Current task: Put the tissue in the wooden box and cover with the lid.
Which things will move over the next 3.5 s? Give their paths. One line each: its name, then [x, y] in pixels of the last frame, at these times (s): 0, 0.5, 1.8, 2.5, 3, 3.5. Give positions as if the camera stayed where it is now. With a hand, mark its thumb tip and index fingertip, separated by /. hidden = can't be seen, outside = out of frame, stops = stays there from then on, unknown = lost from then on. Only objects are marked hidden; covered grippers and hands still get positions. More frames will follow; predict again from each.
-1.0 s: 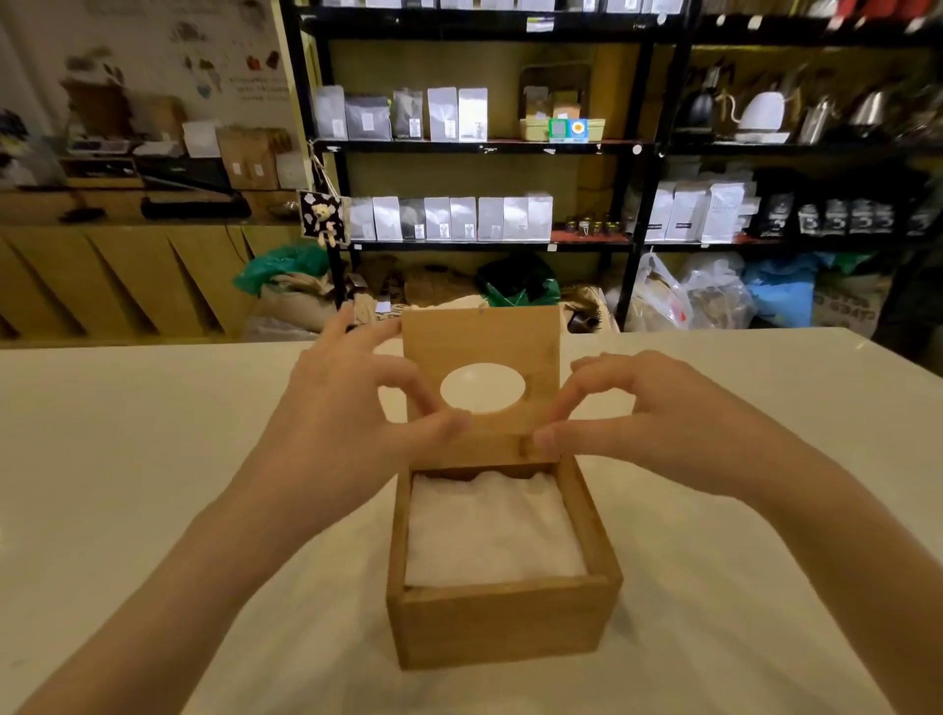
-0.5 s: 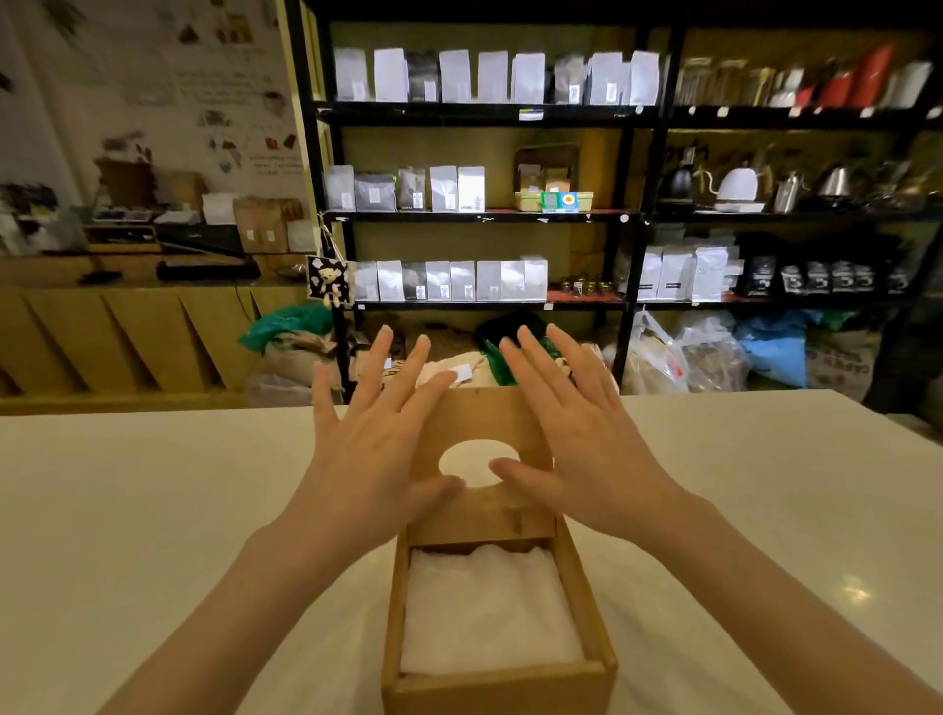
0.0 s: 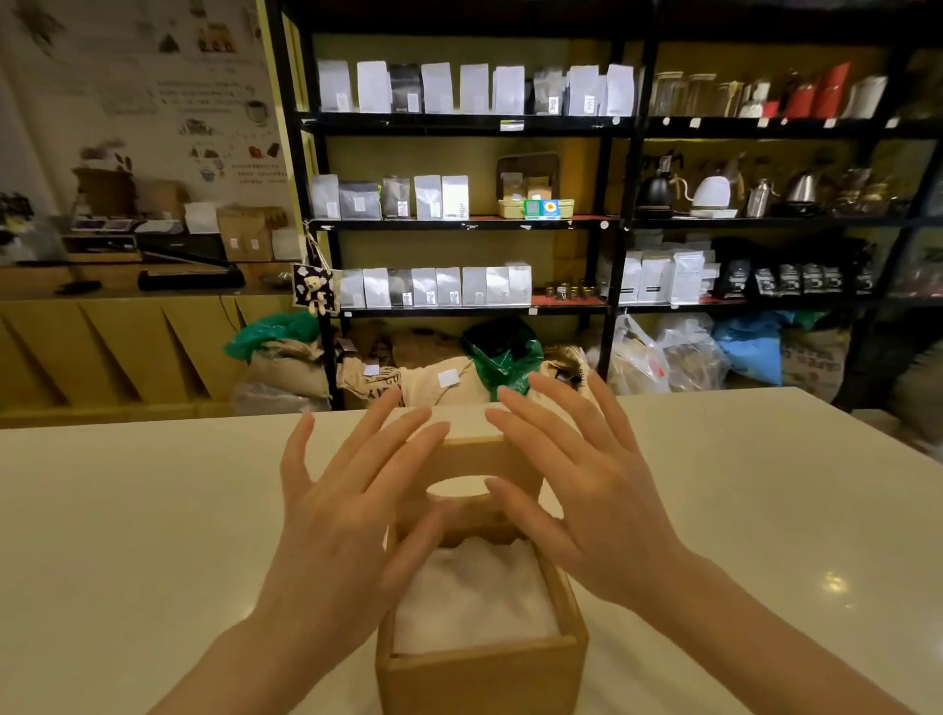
wooden lid with oval hole: [466, 484] [469, 565] stops
white tissue: [474, 594] [474, 594] [459, 575] [464, 561] [469, 548] [470, 537]
left hand: [461, 499]/[451, 422] outside/[460, 611] [481, 629]/[472, 498] [477, 622]/[466, 484] [484, 575]/[472, 564] [497, 597]/[499, 521]
right hand: [489, 466]/[485, 407] [524, 682]/[502, 590] [428, 565]/[450, 569] [471, 514]/[469, 519] [486, 612]/[467, 511] [490, 543]/[483, 491]

